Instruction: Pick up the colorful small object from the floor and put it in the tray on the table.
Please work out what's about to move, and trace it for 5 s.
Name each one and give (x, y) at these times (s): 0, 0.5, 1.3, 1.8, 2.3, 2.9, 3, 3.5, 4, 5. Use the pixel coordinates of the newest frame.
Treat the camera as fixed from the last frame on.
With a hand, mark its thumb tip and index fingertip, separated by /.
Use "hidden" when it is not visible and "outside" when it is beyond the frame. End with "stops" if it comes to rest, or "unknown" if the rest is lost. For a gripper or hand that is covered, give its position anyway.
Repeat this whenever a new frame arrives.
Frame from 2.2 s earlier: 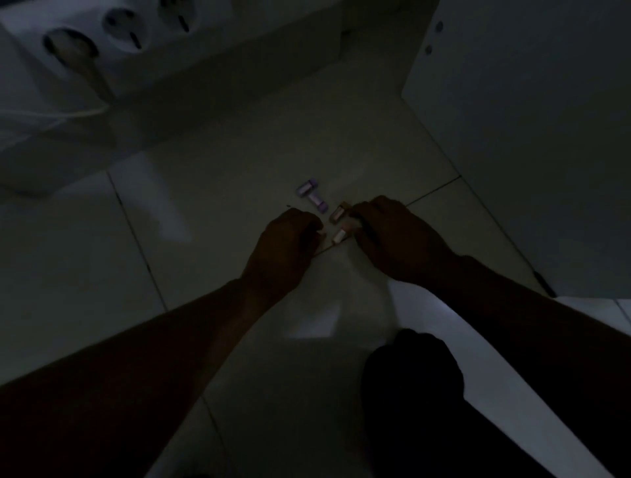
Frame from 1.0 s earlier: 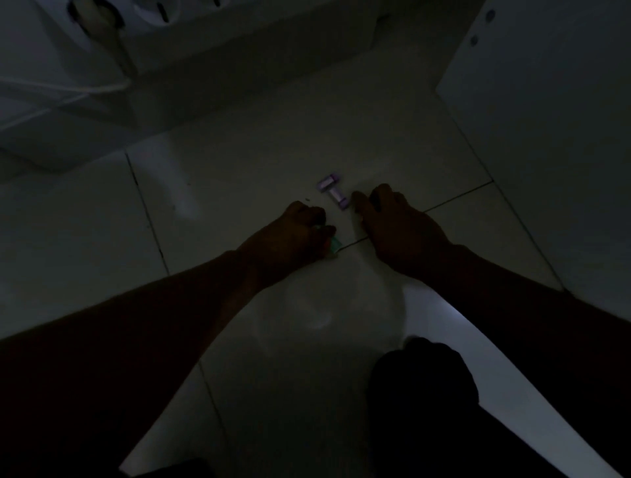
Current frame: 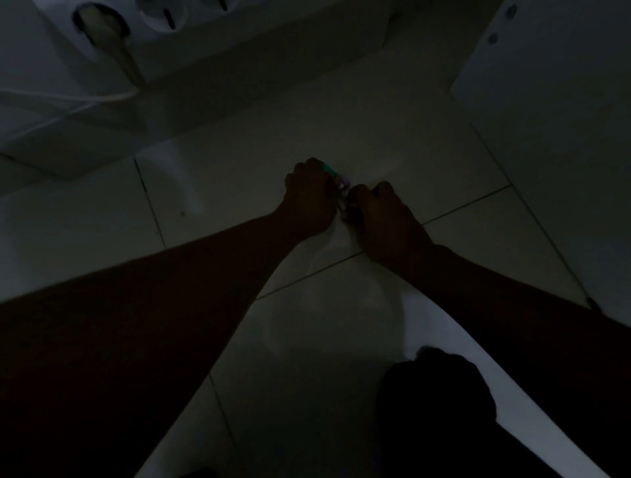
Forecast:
small purple eraser: (343, 183) (358, 188) (346, 151) hidden hidden hidden hidden hidden hidden hidden
small purple eraser: (343, 202) (394, 196) (403, 155) hidden hidden hidden hidden hidden hidden hidden
small teal box: (330, 172) (330, 164) (330, 145) hidden hidden hidden hidden hidden hidden hidden
left hand: (335, 189)/(320, 175) (354, 189)/(346, 161) (343, 152)/(337, 152) unknown
right hand: (349, 207)/(349, 194) (396, 194)/(410, 193) (397, 156)/(410, 171) unknown

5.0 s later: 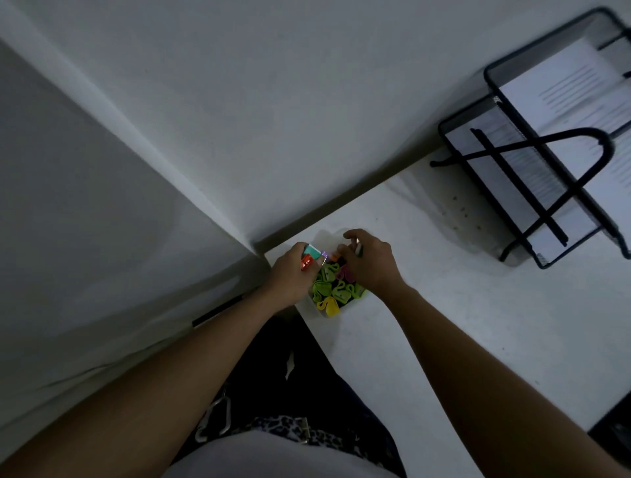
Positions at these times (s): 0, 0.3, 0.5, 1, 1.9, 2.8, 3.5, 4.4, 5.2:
small purple eraser: (323, 257) (327, 259) (328, 259) (328, 257) (334, 258) (347, 257) hidden (355, 248) (355, 248)
small teal box: (313, 252) (313, 250) (316, 251) (317, 251) (324, 254) (335, 252) (323, 251) (373, 252) (362, 265)
small red-orange sharpener: (307, 261) (308, 260) (311, 260) (312, 260) (318, 263) (328, 261) (315, 260) (327, 262) (321, 276)
small green box: (359, 249) (358, 253) (360, 254) (368, 253) (366, 253) hidden (373, 255) stops
left hand: (325, 256)/(316, 255) (322, 254)/(314, 252) (326, 254)/(316, 252) (326, 256)/(317, 251) (333, 260)/(323, 255) (349, 258)/(341, 255) (331, 254)/(326, 246) (342, 257)/(326, 253) (333, 279)/(326, 275)
right hand: (342, 243)/(345, 233) (345, 250)/(346, 243) (346, 251)/(350, 251) (355, 247)/(363, 229) (372, 254)/(370, 244) (349, 256)/(343, 249) (361, 243)/(365, 233) (390, 244)/(387, 242) (366, 272)/(374, 264)

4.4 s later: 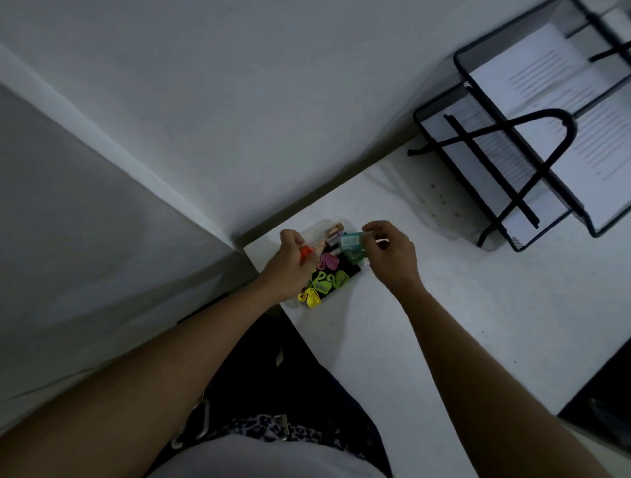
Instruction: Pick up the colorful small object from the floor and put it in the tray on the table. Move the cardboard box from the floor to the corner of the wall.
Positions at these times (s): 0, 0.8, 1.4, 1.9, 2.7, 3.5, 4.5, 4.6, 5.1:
small teal box: (351, 241) (342, 255) (341, 255) (341, 255) (341, 255) (341, 255) hidden hidden hidden
small red-orange sharpener: (306, 252) (300, 267) (300, 268) (300, 268) (300, 268) (300, 268) hidden hidden hidden
left hand: (320, 247)/(304, 244) (312, 269)/(305, 265) (306, 278)/(297, 262) (307, 282)/(296, 264) (306, 282)/(295, 265) (304, 348)/(303, 324) outside outside outside
right hand: (368, 232)/(365, 230) (346, 261)/(354, 254) (351, 253)/(360, 258) (352, 254)/(360, 262) (353, 265)/(364, 256) (367, 345)/(371, 337) outside outside outside

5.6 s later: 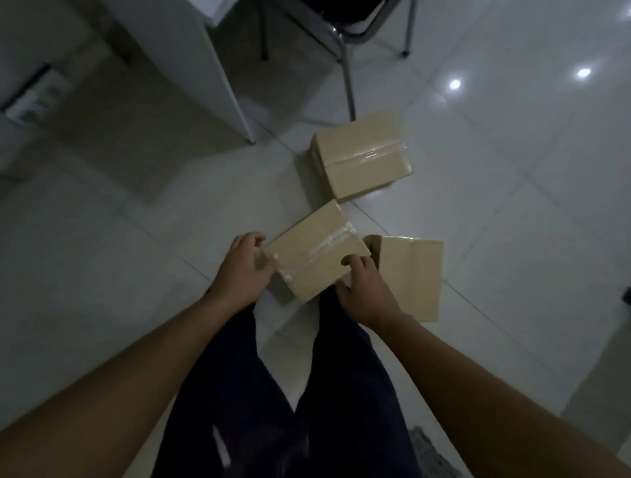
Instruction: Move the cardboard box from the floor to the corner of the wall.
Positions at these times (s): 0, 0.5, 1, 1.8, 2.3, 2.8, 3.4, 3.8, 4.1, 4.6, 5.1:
cardboard box with wide tape: (315, 250) (315, 250) (307, 261) outside outside outside outside outside outside outside outside
left hand: (278, 254)/(267, 236) (305, 269)/(288, 269) (288, 274)/(285, 279) outside outside outside outside outside outside outside outside
right hand: (336, 277)/(344, 258) (335, 255)/(346, 238) (334, 261)/(353, 243) (37, 426)/(87, 355) outside outside outside outside outside outside outside

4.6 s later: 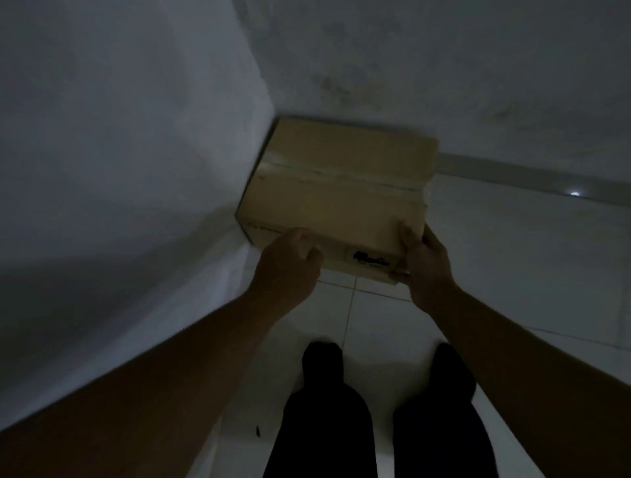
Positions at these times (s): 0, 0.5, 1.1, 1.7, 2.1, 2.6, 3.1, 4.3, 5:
cardboard box with wide tape: (337, 197) (335, 183) (335, 189) stops
left hand: (318, 243)/(314, 228) (334, 226)/(332, 207) (629, 362)/(543, 290) unknown
right hand: (405, 220)/(405, 218) (390, 219)/(398, 221) outside/(618, 326) unknown

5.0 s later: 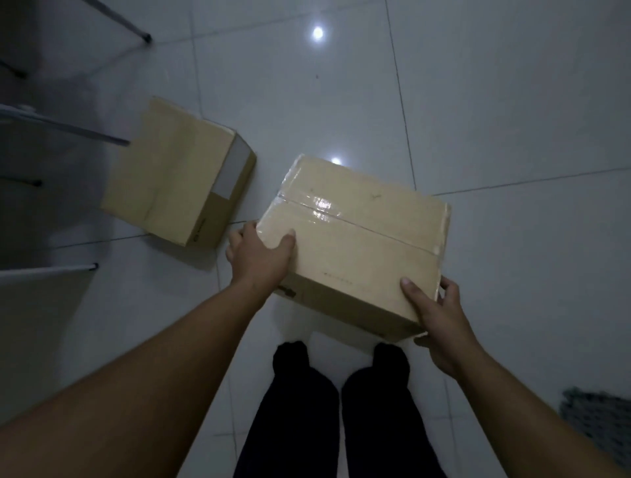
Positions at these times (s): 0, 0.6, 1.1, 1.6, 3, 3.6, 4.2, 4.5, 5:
cardboard box with clear tape: (355, 244) hidden hidden hidden hidden outside outside outside outside

